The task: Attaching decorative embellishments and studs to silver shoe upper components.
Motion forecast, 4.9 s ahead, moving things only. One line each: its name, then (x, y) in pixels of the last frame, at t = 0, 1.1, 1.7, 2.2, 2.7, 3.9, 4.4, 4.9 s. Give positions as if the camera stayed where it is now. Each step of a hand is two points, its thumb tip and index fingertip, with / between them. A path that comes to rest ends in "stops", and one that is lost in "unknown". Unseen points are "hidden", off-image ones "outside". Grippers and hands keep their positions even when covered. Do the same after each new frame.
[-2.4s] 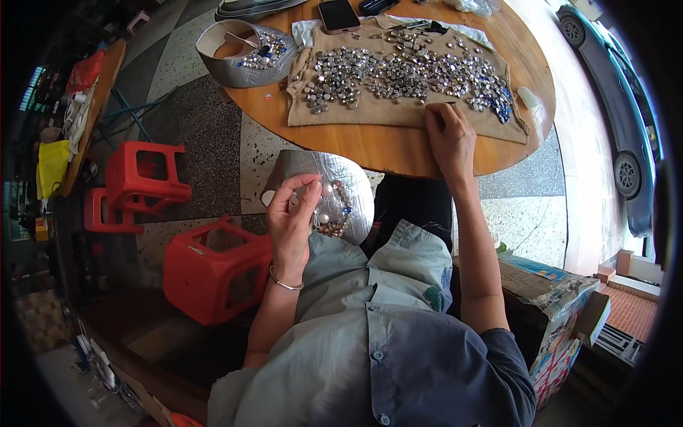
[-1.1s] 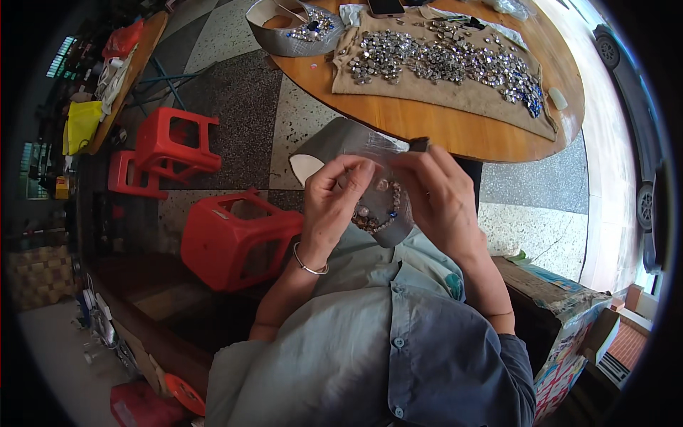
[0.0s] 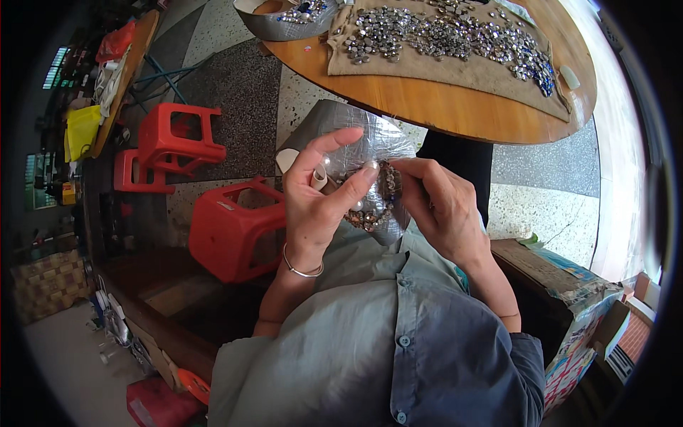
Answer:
silver shoe upper with pearls and rhinestones: (361, 155) (342, 151) (353, 142) (209, 176) (223, 163) (378, 167) (383, 173) (392, 181)
sewing needle with thread: (382, 164) (394, 126) (592, 183) (622, 201) (592, 143) hidden hidden hidden
left hand: (372, 169)/(357, 133) (383, 214)/(412, 214) (385, 210)/(392, 187) (182, 156)/(181, 147) (205, 159)/(208, 143) (391, 196)/(364, 126) (393, 203)/(374, 129) (400, 210)/(385, 136)
right hand: (408, 185)/(401, 165) (399, 131)/(397, 138) (411, 138)/(408, 146) (632, 200)/(629, 195) (605, 141)/(599, 129) (405, 183)/(400, 166) (412, 203)/(403, 195) (413, 206)/(406, 195)

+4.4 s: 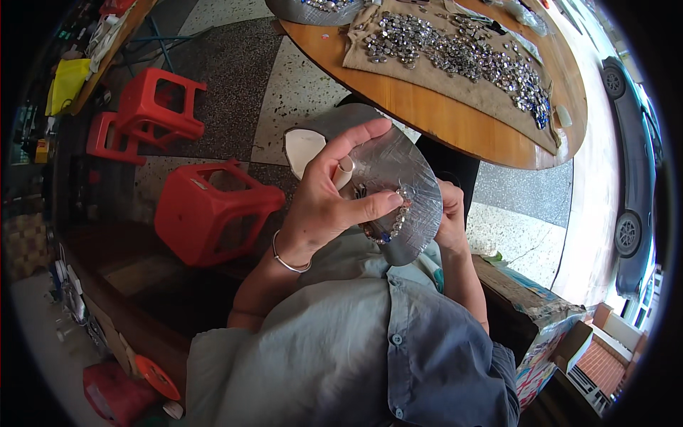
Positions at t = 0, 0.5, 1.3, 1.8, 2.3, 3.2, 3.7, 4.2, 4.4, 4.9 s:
silver shoe upper with pearls and rhinestones: (386, 171) (393, 180) (398, 190) (376, 164) (343, 140) (138, 182) (335, 118) (358, 123) (361, 125) (360, 114)
sewing needle with thread: hidden hidden hidden hidden (470, 153) (625, 268) hidden hidden hidden (394, 106)
small silver rhinestone: hidden hidden hidden hidden hidden hidden hidden hidden (455, 81) (399, 113)
left hand: (398, 201)/(386, 126) (404, 209)/(394, 135) (406, 213)/(406, 142) (405, 193)/(384, 130) (367, 166)/(365, 142) (158, 146)/(155, 140) (309, 111)/(314, 95) (339, 122)/(344, 110) (344, 124)/(349, 113) (373, 130)/(373, 125)
right hand: (407, 205)/(399, 196) (408, 208)/(403, 196) (412, 213)/(405, 204) (442, 172)/(437, 153) (482, 147)/(476, 140) (636, 283)/(636, 283) (468, 92)/(467, 86) (462, 90)/(463, 86) (460, 86)/(461, 81) (414, 124)/(408, 108)

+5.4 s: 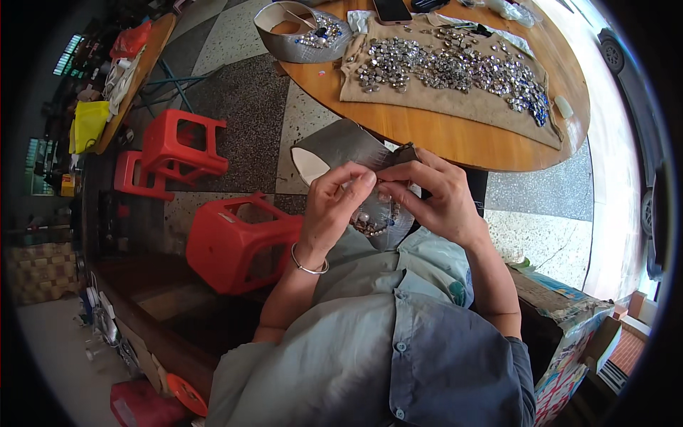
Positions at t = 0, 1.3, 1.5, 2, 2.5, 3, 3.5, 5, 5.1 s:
silver shoe upper with pearls and rhinestones: (357, 160) (361, 165) (362, 162) (365, 167) (358, 169) (327, 141) (322, 136) (369, 167) (364, 164)
sewing needle with thread: (378, 178) (453, 176) (410, 179) (392, 184) (393, 182) hidden hidden hidden hidden
small silver rhinestone: (377, 180) (377, 173) (385, 175) (389, 179) (390, 178) hidden hidden hidden hidden
left hand: (372, 176)/(374, 184) (362, 176)/(351, 142) (369, 181)/(357, 147) (371, 188)/(360, 150) (371, 191)/(366, 158) (369, 194)/(392, 204) (371, 175)/(388, 169) (365, 175)/(356, 128) (370, 177)/(358, 130)
right hand: (391, 192)/(389, 177) (469, 162)/(462, 160) (430, 193)/(422, 181) (412, 201)/(405, 189) (409, 203)/(404, 187) (426, 167)/(413, 164) (395, 173)/(386, 165) (401, 182)/(401, 173) (404, 179)/(400, 172)

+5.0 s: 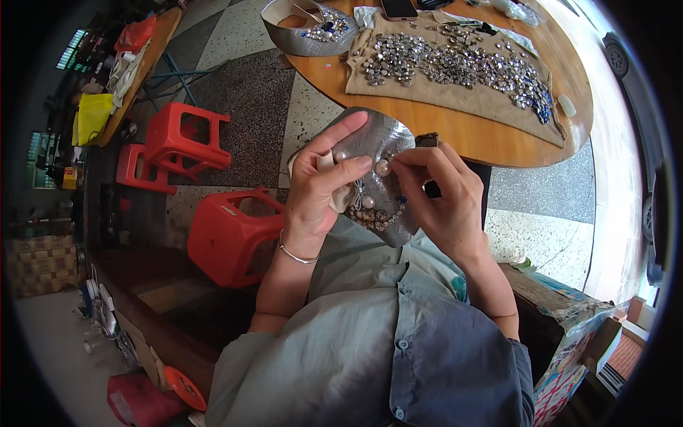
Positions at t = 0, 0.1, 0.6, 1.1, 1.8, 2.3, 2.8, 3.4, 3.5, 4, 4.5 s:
silver shoe upper with pearls and rhinestones: (374, 155) (369, 152) (369, 161) (369, 159) (370, 158) (334, 155) (332, 116) (197, 171) (181, 187) (314, 176) (381, 199)
left hand: (369, 162)/(361, 117) (374, 165)/(363, 119) (375, 173)/(364, 125) (376, 176)/(364, 123) (373, 175)/(361, 122) (376, 172)/(397, 150) (393, 177)/(407, 168) (167, 160)/(166, 142) (163, 180)/(160, 168) (317, 188)/(311, 147) (391, 227)/(389, 173)
right hand: (405, 171)/(405, 161) (408, 168)/(405, 160) (417, 183)/(412, 170) (417, 190)/(410, 173) (419, 191)/(406, 172) (411, 171)/(416, 151) (409, 153)/(405, 156) (616, 218)/(612, 218) (647, 247)/(643, 244) (513, 155)/(504, 150) (403, 229)/(394, 215)

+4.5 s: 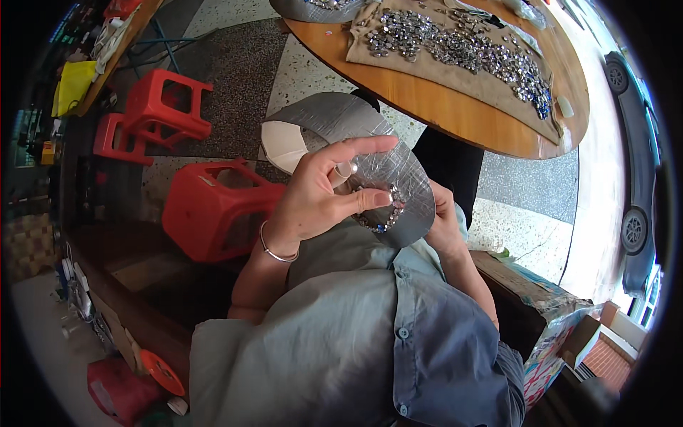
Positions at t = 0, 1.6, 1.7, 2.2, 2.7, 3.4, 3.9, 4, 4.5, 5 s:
silver shoe upper with pearls and rhinestones: (379, 171) (361, 142) (363, 137) (240, 134) (200, 153) (338, 119) (364, 121) (366, 118) (370, 128) (373, 139)
sewing needle with thread: hidden (397, 189) (391, 187) (617, 163) (609, 251) (392, 185) (391, 167) (391, 164) (390, 147) (406, 142)
left hand: (390, 201)/(391, 144) (392, 200)/(394, 153) (393, 202)/(395, 157) (254, 132)/(246, 117) (211, 143)/(204, 124) (339, 130)/(339, 99) (364, 125)/(361, 100) (368, 124)/(366, 99) (379, 140)/(382, 110) (384, 152)/(387, 122)
right hand: (398, 205)/(389, 189) (412, 186)/(412, 177) (404, 189)/(404, 182) (630, 187)/(632, 183) (619, 261)/(621, 256) (394, 198)/(400, 191) (399, 131)/(409, 112) (401, 131)/(410, 114) (396, 149)/(397, 142) (417, 126)/(406, 147)

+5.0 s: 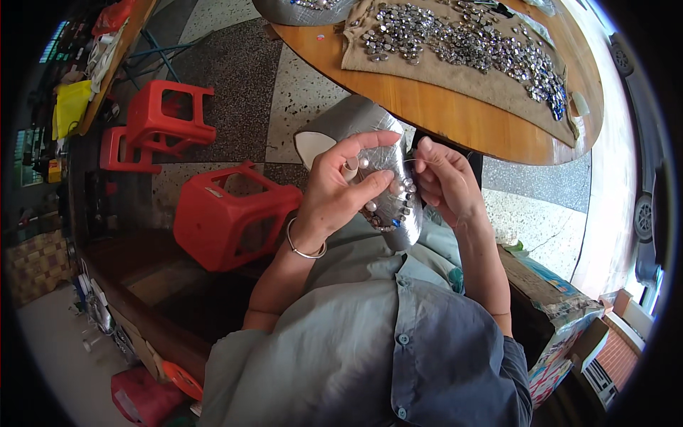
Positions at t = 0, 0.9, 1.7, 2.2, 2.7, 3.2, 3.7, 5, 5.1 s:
silver shoe upper with pearls and rhinestones: (376, 160) (395, 183) (327, 152) (335, 143) (343, 128) (355, 125) (359, 131) (350, 127) (354, 133)
sewing needle with thread: (412, 160) (461, 115) (444, 187) (519, 131) (502, 78) (508, 78) (501, 77) (506, 82) (508, 83)
left hand: (389, 174)/(391, 140) (393, 193)/(400, 158) (342, 157)/(330, 133) (318, 130)/(315, 111) (331, 121)/(332, 102) (344, 120)/(345, 98) (351, 121)/(351, 94) (327, 107)/(326, 86) (325, 107)/(328, 89)
right hand: (423, 143)/(413, 165) (470, 113)/(466, 106) (458, 195)/(468, 168) (531, 130)/(529, 124) (507, 82)/(507, 73) (511, 78)/(512, 77) (506, 76)/(509, 78) (509, 80)/(511, 79) (511, 82)/(513, 80)

